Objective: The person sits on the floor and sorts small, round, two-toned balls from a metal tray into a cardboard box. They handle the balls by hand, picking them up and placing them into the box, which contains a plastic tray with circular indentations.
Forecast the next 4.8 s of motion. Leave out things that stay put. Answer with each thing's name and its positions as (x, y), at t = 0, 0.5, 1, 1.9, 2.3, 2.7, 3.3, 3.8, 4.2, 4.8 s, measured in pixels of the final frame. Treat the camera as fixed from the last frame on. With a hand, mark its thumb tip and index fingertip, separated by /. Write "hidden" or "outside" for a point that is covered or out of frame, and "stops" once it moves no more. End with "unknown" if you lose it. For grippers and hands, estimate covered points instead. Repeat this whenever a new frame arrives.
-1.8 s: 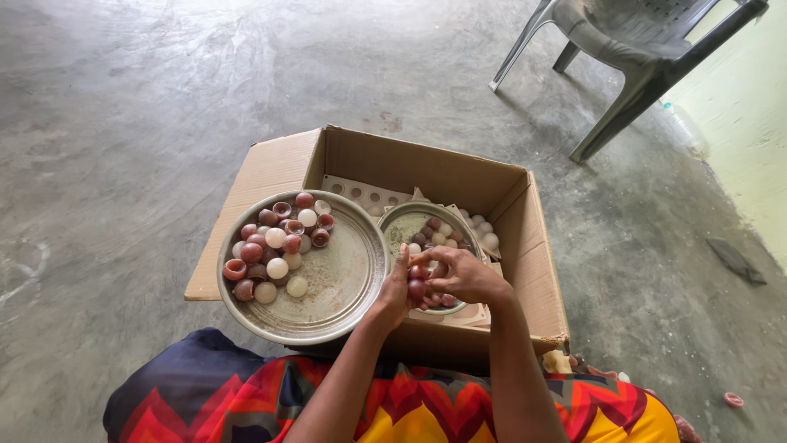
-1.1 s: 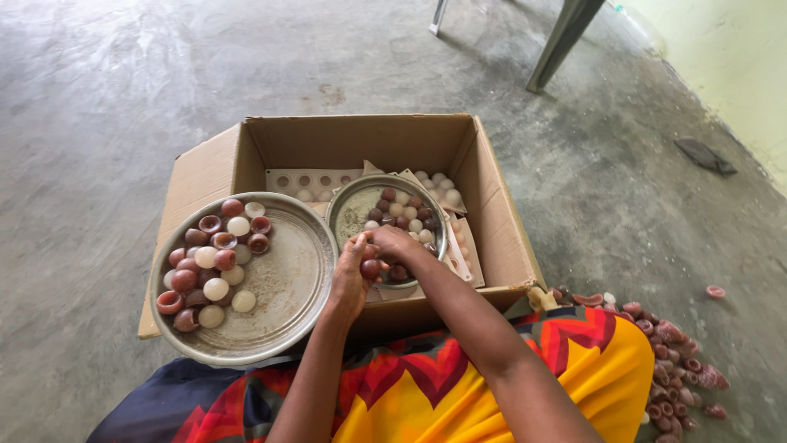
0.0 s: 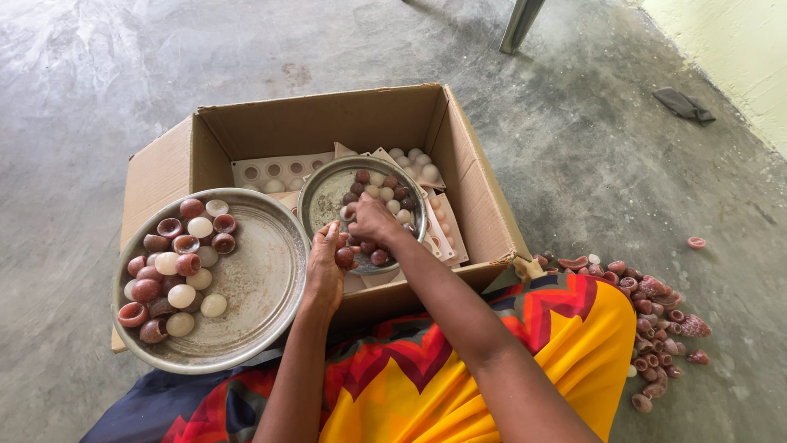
dark red hollow ball: (344, 257) (339, 239) (338, 243) (338, 245) hidden hidden hidden hidden hidden hidden
left hand: (332, 229)/(338, 224) (348, 251)/(338, 221) (350, 251)/(341, 226) (348, 258)/(337, 226) stops
right hand: (357, 230)/(349, 217) (341, 225)/(331, 218) (355, 214)/(345, 204) (345, 249)/(343, 239) (353, 260)/(347, 252) (345, 254)/(352, 239) (340, 228)/(344, 233) (345, 243)/(344, 230) (340, 238)/(344, 237) (362, 262)/(362, 252)

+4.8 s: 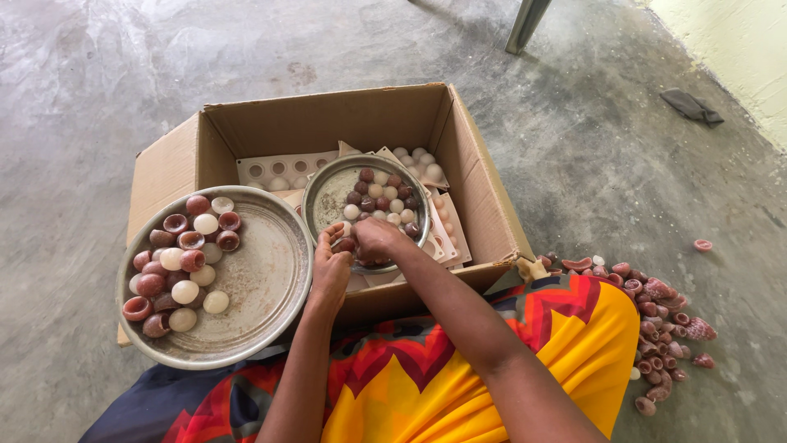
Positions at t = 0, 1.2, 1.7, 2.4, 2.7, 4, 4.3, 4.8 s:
dark red hollow ball: hidden hidden hidden hidden (287, 217) (344, 186) (330, 205) (328, 210)
left hand: (350, 258)/(343, 223) (325, 281)/(323, 261) (114, 302)/(107, 296) (114, 300)/(100, 293) stops
right hand: (363, 261)/(363, 250) (346, 218)/(347, 212) (232, 257)/(205, 221) (249, 198)/(244, 187) (252, 198)/(250, 197) (342, 187)/(340, 179) (326, 204)/(331, 194) (334, 202)/(331, 198)

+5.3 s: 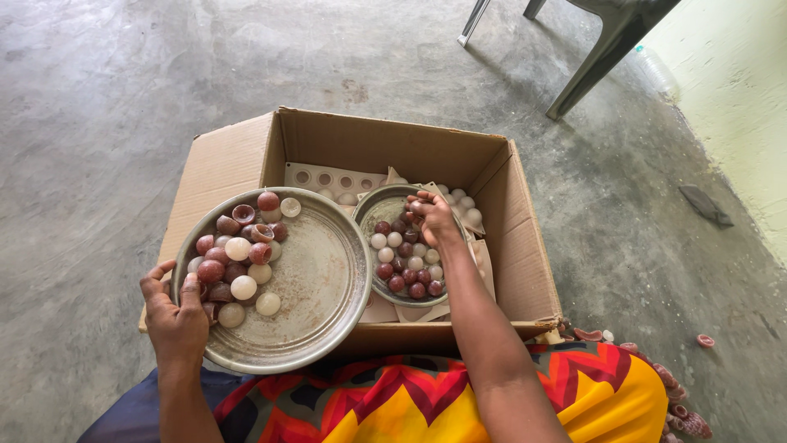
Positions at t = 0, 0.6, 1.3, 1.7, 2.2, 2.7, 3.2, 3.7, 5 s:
large round metal tray: (272, 281) (273, 282) (272, 276) (284, 276) (297, 273) (283, 280) stops
white hollow ball: (290, 207) (290, 207) (309, 224) (320, 233) (488, 165) (437, 210) (417, 205) (403, 201) (392, 207)
left hand: (191, 276)/(172, 263) (192, 275)/(175, 261) (195, 281)/(140, 258) (206, 285)/(150, 275) (244, 286)/(175, 281) (236, 266)/(137, 181) (268, 227)/(235, 160) (263, 200)/(240, 162) (279, 204)/(267, 178)
right hand: (415, 205)/(417, 196) (393, 221)/(384, 211) (269, 225)/(249, 212) (327, 245)/(313, 225) (488, 185)/(488, 151) (442, 220)/(428, 199) (407, 224)/(401, 213) (414, 199)/(397, 187) (418, 197)/(420, 195)

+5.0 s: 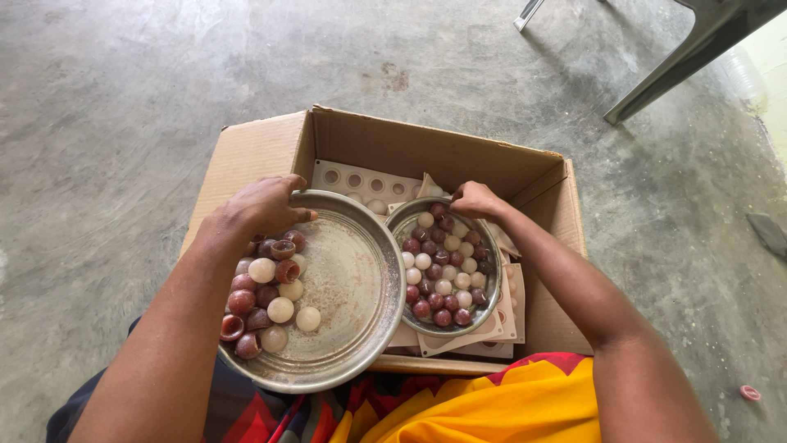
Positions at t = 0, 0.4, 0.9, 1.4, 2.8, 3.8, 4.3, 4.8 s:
dark red hollow ball: hidden hidden hidden hidden (406, 153) (412, 214) (422, 191) (425, 207)
left hand: (313, 217)/(302, 185) (314, 217)/(302, 185) (310, 221)/(303, 185) (285, 215)/(295, 194) (375, 186)/(380, 196) (346, 239)/(348, 214) stops
right hand: (454, 208)/(456, 205) (452, 207)/(461, 203) (441, 192)/(456, 196) (326, 281)/(299, 259) (391, 168)/(391, 158) (413, 218)/(417, 211) (419, 205)/(414, 191) (425, 214)/(429, 197)

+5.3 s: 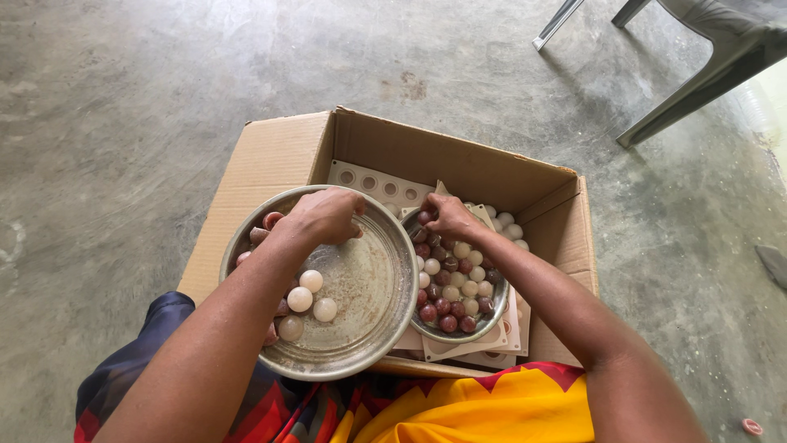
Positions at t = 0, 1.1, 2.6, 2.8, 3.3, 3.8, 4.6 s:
left hand: (358, 236)/(360, 213) (357, 238)/(358, 212) (354, 237)/(356, 212) (358, 233)/(357, 210) (380, 194)/(377, 166) (368, 234)/(360, 210) (367, 220)/(359, 220)
right hand: (426, 224)/(425, 212) (435, 232)/(421, 230) (422, 227)/(422, 216) (422, 232)/(421, 223) (379, 211)/(371, 190) (469, 208)/(470, 201) (473, 225)/(476, 212)

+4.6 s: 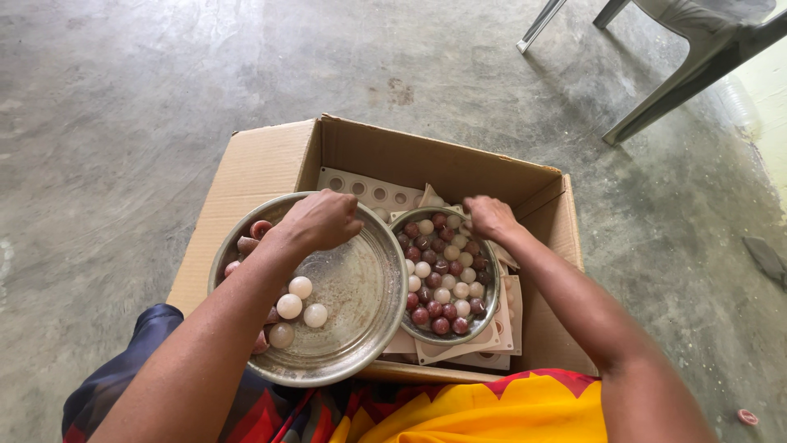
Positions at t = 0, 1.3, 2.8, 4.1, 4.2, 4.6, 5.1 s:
white hollow ball: hidden hidden (346, 226) hidden hidden (445, 231) hidden
left hand: (354, 222)/(346, 223) (286, 251)/(293, 240) (363, 212)/(356, 204) (271, 216)/(273, 215) (272, 216)/(272, 216) (287, 233)/(287, 216) (284, 232)/(291, 215)
right hand: (463, 223)/(466, 210) (438, 218)/(421, 203) (410, 230)/(398, 217) (484, 235)/(478, 222) (483, 236)/(479, 223) (441, 231)/(448, 220) (404, 255)/(385, 240)

